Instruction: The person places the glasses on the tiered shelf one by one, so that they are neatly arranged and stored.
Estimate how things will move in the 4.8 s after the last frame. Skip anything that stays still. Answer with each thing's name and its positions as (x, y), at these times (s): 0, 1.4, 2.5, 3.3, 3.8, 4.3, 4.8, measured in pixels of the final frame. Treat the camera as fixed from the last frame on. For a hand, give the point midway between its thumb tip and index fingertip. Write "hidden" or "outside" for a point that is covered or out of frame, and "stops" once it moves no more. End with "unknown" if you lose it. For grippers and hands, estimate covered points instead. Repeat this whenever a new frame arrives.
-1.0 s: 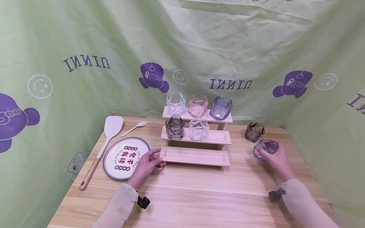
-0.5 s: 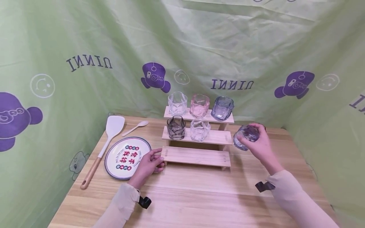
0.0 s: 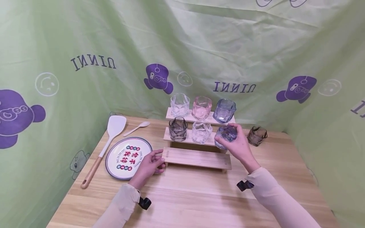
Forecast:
smoky brown faceted glass: (257, 136) (257, 135) (252, 140) (253, 146) (253, 147) (252, 154) (225, 161)
right hand: (224, 132) (261, 126) (263, 133) (254, 139) (254, 143) (252, 149) (222, 158)

